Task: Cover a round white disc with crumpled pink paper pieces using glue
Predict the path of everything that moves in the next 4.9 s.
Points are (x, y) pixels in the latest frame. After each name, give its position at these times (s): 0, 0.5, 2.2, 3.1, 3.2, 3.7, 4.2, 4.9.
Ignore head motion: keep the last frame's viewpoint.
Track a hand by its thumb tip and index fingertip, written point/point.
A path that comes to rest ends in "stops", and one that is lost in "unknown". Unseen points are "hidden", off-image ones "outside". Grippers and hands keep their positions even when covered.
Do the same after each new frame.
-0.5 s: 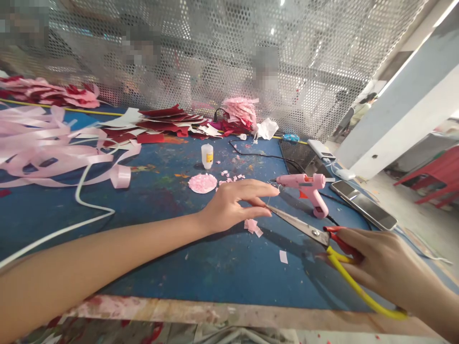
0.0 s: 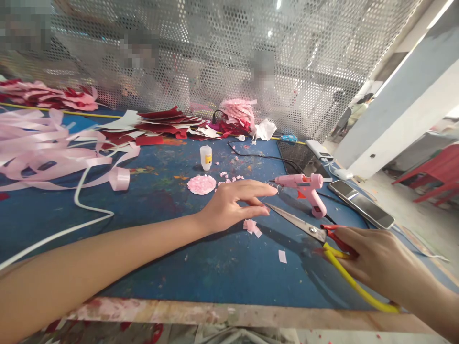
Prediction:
scissors with yellow and red handles: (327, 243) (352, 158) (274, 157) stops
left hand: (268, 213)/(277, 197) (237, 179)/(243, 164) unknown
right hand: (325, 249)/(341, 255) (331, 160)/(344, 173) (353, 180)/(352, 186) (302, 213)/(293, 210) (303, 215)/(293, 210) (314, 208)/(309, 213) (316, 206)/(309, 208) (340, 202)/(342, 229)

